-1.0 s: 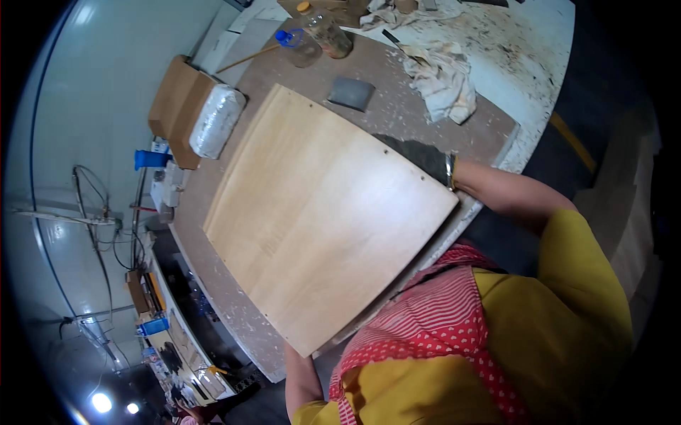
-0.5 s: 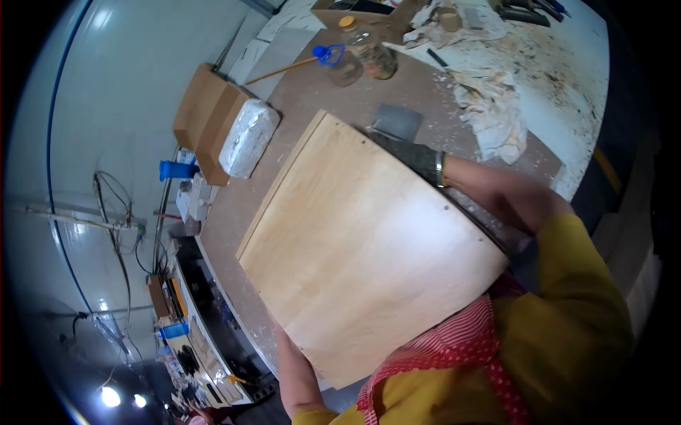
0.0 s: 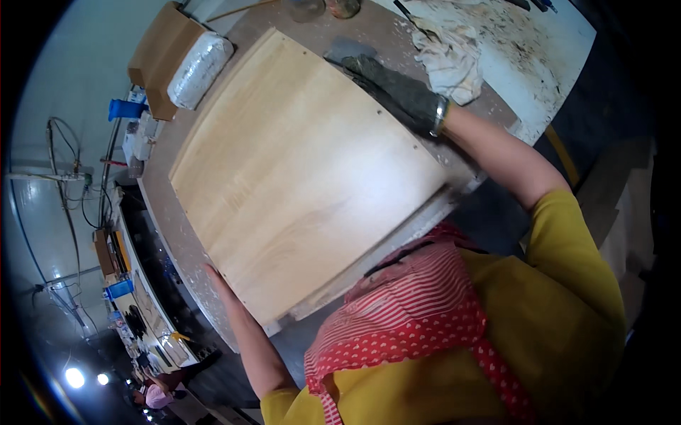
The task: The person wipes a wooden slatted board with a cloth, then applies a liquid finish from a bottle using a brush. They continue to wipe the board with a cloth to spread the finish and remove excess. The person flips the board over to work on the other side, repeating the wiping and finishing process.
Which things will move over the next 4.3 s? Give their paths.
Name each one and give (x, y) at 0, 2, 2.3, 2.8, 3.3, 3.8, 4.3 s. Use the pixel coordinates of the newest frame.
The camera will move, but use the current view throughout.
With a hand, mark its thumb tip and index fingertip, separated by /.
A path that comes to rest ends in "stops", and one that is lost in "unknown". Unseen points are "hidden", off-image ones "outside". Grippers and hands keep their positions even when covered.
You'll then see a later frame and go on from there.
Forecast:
left hand: (202, 259)/(225, 241) (279, 301)/(254, 288) (289, 302)/(263, 289) (291, 298)/(270, 284) (293, 296)/(271, 282) (299, 293)/(275, 281) (301, 290)/(287, 281)
right hand: (345, 78)/(334, 71) (437, 162)/(433, 144) (442, 160)/(435, 139) (435, 163)/(433, 128) (434, 169)/(430, 134) (428, 185)/(426, 144) (436, 180)/(428, 174)

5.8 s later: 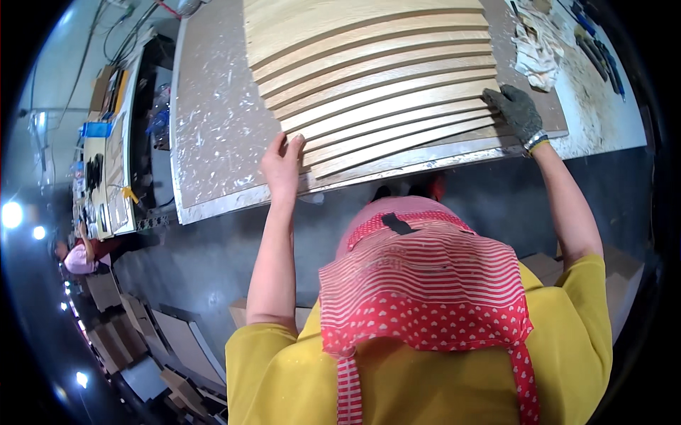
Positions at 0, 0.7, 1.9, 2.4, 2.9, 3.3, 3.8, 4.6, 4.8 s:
stack of light wooden panels: (372, 53) (366, 58) (363, 32) stops
stained white cloth: (537, 50) (537, 50) (537, 50) (521, 68) (355, 21) (525, 49) (537, 63) (384, 125) (530, 104)
left hand: (297, 141)/(285, 136) (325, 183)/(294, 161) (270, 143)/(275, 141) (315, 2)/outside (303, 10)/outside (301, 6)/outside (287, 5)/outside stops
right hand: (487, 95)/(490, 100) (490, 113)/(494, 101) (523, 104)/(518, 96) (526, 48)/(524, 38) (424, 36)/(413, 12) (498, 53)/(505, 36) (484, 60)/(497, 43) (405, 136)/(395, 116) (480, 105)/(493, 94)

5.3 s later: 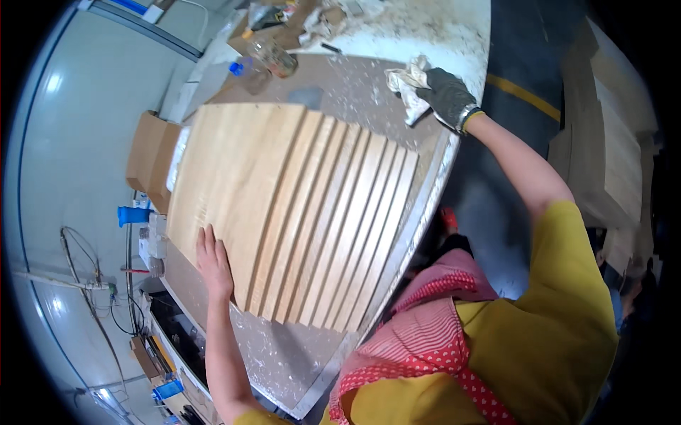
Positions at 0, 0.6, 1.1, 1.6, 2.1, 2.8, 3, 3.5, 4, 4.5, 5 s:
stained white cloth: (410, 87) (405, 73) stops
small sanding block: hidden (352, 1) (354, 10) outside (371, 6) outside outside (332, 2) (335, 10) (340, 7) (335, 2)
left hand: (218, 244)/(209, 228) (221, 247)/(208, 239) (221, 238)/(211, 231) (313, 45)/(309, 45) (325, 17)/(321, 27) (305, 15)/(310, 19) (305, 14)/(309, 17) (302, 19)/(307, 21) (313, 29)/(318, 29) (315, 25)/(322, 26) (315, 14)/(315, 21)
right hand: (417, 92)/(421, 78) (379, 22)/(371, 18) (354, 18)/(355, 3) outside (380, 3)/(372, 9) (337, 3)/outside (333, 1)/outside (341, 6)/(338, 3) (344, 21)/(338, 21) (345, 17)/(339, 18) (342, 5)/(339, 1)

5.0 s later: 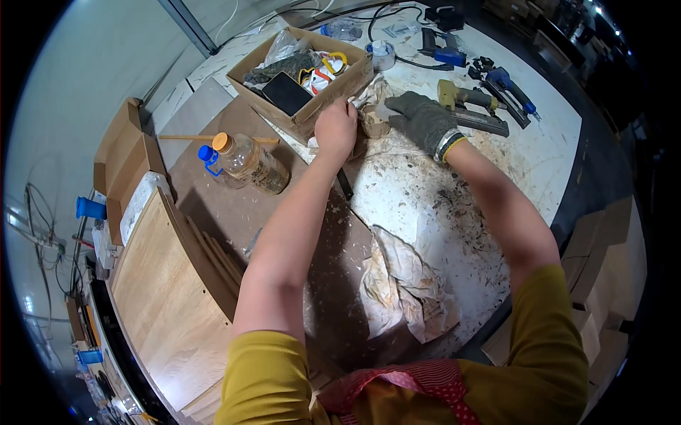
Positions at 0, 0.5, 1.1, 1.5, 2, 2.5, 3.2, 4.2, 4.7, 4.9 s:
small sanding block: (385, 109) (408, 118) (421, 329) (376, 402) (365, 386) (341, 404) (346, 411) outside (352, 399) (337, 388)
left hand: (350, 105)/(346, 112) (350, 104)/(341, 109) (223, 266)/(214, 264) (165, 363)/(161, 352) (163, 363)/(160, 353) (165, 361)/(161, 350) (163, 359)/(160, 349) (164, 359)/(159, 345) (162, 358)/(158, 349) (161, 361)/(158, 352)
right hand: (392, 116)/(393, 102) (410, 127)/(409, 111) (413, 349)/(409, 330) (375, 409)/(385, 398) (365, 395)/(374, 381) (344, 409)/(346, 402) (341, 417)/(350, 407) outside (347, 407)/(359, 394) (339, 395)/(342, 385)

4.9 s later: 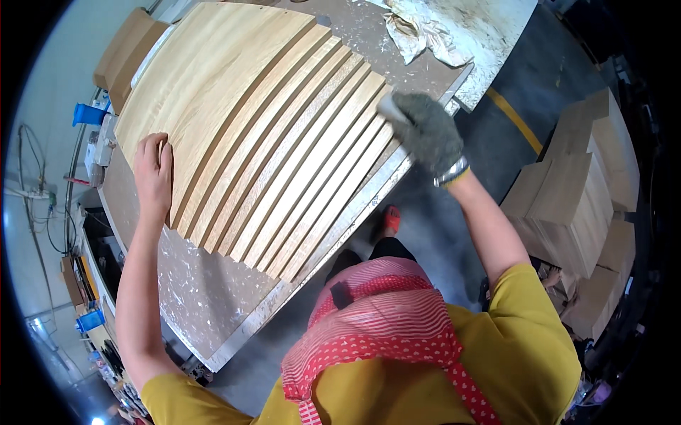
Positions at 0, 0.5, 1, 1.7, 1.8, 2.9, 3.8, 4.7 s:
small sanding block: (390, 108) (335, 180) (334, 188) (385, 101) (378, 110) (364, 90) (282, 188) (291, 154)
left hand: (165, 145)/(163, 137) (170, 138)/(166, 129) (165, 138)/(161, 127) (167, 135)/(163, 120) (167, 134)/(163, 120) unknown
right hand: (394, 123)/(395, 100) (348, 195)/(339, 175) (342, 207)/(337, 184) (391, 113)/(390, 94) (382, 124)/(380, 105) (376, 99)/(377, 76) (294, 211)/(286, 188) (306, 169)/(293, 147)

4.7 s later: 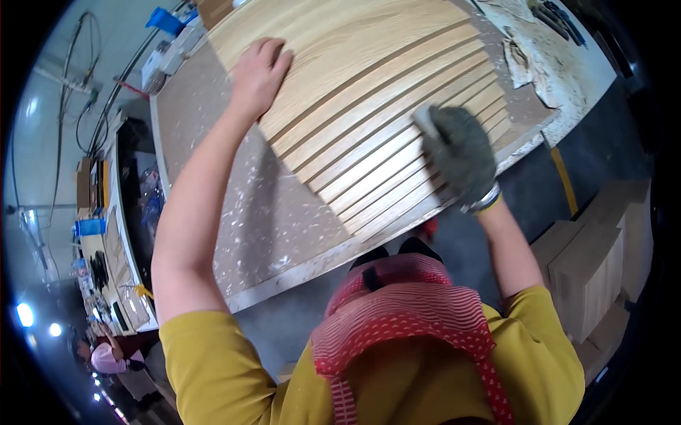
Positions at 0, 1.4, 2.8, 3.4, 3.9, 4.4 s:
small sanding block: (425, 119) (427, 101) (378, 114) (498, 43) (481, 39) (274, 188)
right hand: (432, 138)/(429, 113) (433, 120)/(432, 97) (385, 128)/(385, 108) (497, 55)/(504, 43) (482, 52)/(486, 39) (298, 200)/(285, 175)

